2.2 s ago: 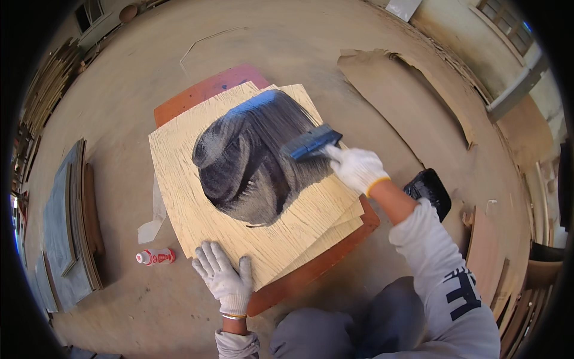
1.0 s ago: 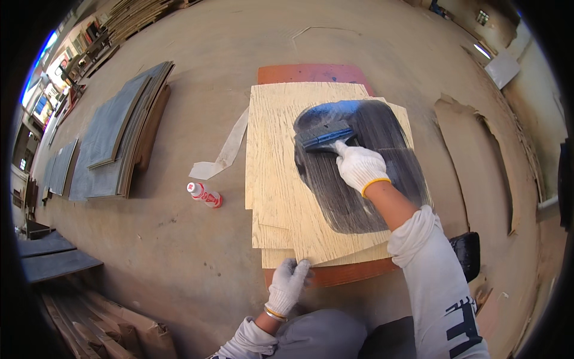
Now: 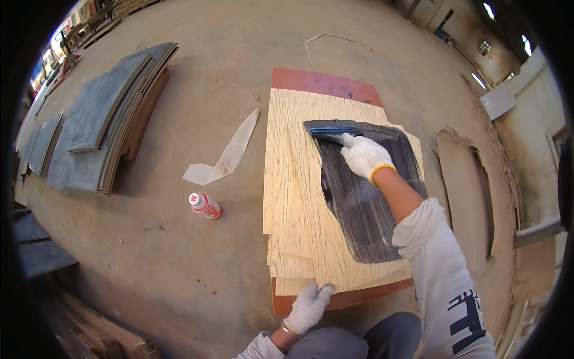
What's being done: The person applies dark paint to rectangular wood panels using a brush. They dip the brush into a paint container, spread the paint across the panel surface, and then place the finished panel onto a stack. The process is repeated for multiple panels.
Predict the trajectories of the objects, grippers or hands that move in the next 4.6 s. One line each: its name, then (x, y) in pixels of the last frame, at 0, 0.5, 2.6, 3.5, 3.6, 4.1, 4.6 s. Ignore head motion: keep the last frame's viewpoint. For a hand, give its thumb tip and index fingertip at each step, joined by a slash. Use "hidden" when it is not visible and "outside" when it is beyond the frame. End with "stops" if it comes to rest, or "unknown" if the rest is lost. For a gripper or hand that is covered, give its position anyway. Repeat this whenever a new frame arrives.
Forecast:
wide paint brush: (332, 133) (315, 129) (346, 240) (399, 248) (390, 259) (330, 247) (296, 247)
left hand: (330, 287)/(327, 296) (330, 285)/(328, 292) (288, 309)/(290, 301) (303, 310)/(302, 299) (327, 310)/(326, 295) (283, 265)/(275, 251) (279, 183)/(279, 185)
right hand: (347, 147)/(348, 141) (329, 147)/(327, 143) (377, 257)/(364, 240) (400, 289)/(403, 260) (371, 306)/(381, 270) (352, 313)/(340, 279) (438, 317)/(428, 302)

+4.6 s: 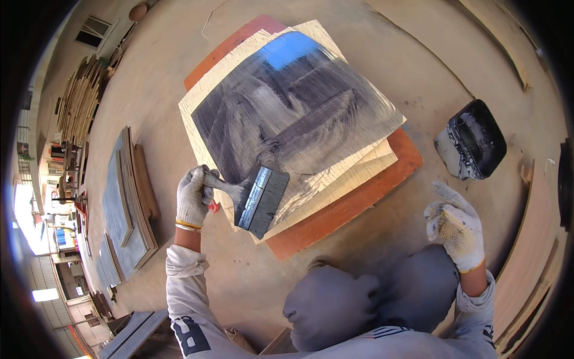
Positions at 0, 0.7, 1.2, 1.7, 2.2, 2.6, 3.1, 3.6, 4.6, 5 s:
wide paint brush: (254, 197) (338, 132) (318, 148) (324, 133) (335, 109) (301, 107) (249, 177) (301, 104) (309, 61) (345, 91)
left hand: (198, 168)/(205, 166) (300, 74)/(303, 81) (282, 87)/(284, 94) (295, 71)/(297, 79) (293, 61)/(295, 68) (260, 129)/(251, 115) (232, 215)/(228, 194) (276, 128)/(276, 113) (283, 77)/(284, 62) (320, 111)/(319, 94)
right hand: (450, 207)/(435, 186) (471, 215)/(460, 194) (462, 211)/(446, 190) (461, 212)/(444, 193) (463, 212)/(446, 191) (453, 210)/(436, 190) (445, 208)/(430, 191) (443, 208)/(430, 191) (441, 203)/(425, 190) (442, 204)/(424, 191)

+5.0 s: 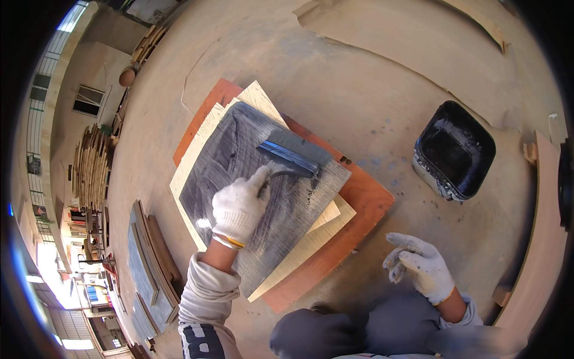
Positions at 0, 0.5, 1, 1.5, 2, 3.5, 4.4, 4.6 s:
wide paint brush: (288, 159) (259, 132) (236, 112) (218, 141) (241, 106) (308, 121) (244, 111) (262, 133)
dark-painted wood panel: (260, 187) (260, 187) (260, 187) (260, 187) (260, 187) (272, 218) (265, 246) (261, 250)
left hand: (267, 188)/(264, 170) (242, 159)/(241, 143) (217, 130)/(217, 120) (202, 160)/(200, 150) (223, 125)/(222, 115) (246, 319)/(252, 316) (240, 341)/(244, 326) (238, 343)/(245, 327)
right hand: (405, 255)/(391, 238) (404, 254)/(392, 237) (403, 251)/(393, 235) (401, 251)/(389, 235) (405, 250)/(395, 233) (338, 171)/(345, 149) (255, 110)/(258, 106) (281, 129)/(281, 125)

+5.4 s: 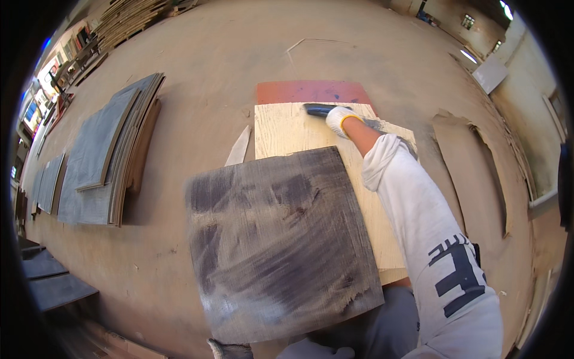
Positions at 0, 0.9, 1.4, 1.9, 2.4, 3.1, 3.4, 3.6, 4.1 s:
wide paint brush: (320, 110) (315, 110) (379, 130) (389, 136) (394, 136) (399, 160) (407, 158) (412, 186) (426, 192)
dark-painted wood panel: (280, 247) (282, 247) (272, 245) (270, 245) (267, 245) (264, 249) (269, 243) (266, 243) (265, 241)
right hand: (336, 125)/(335, 124) (325, 121)/(328, 120) (391, 141)/(391, 139) (399, 144)/(397, 141) (403, 147)/(400, 143) (411, 174)/(408, 165) (422, 172)/(416, 161) (426, 202)/(422, 193) (452, 200)/(433, 188)

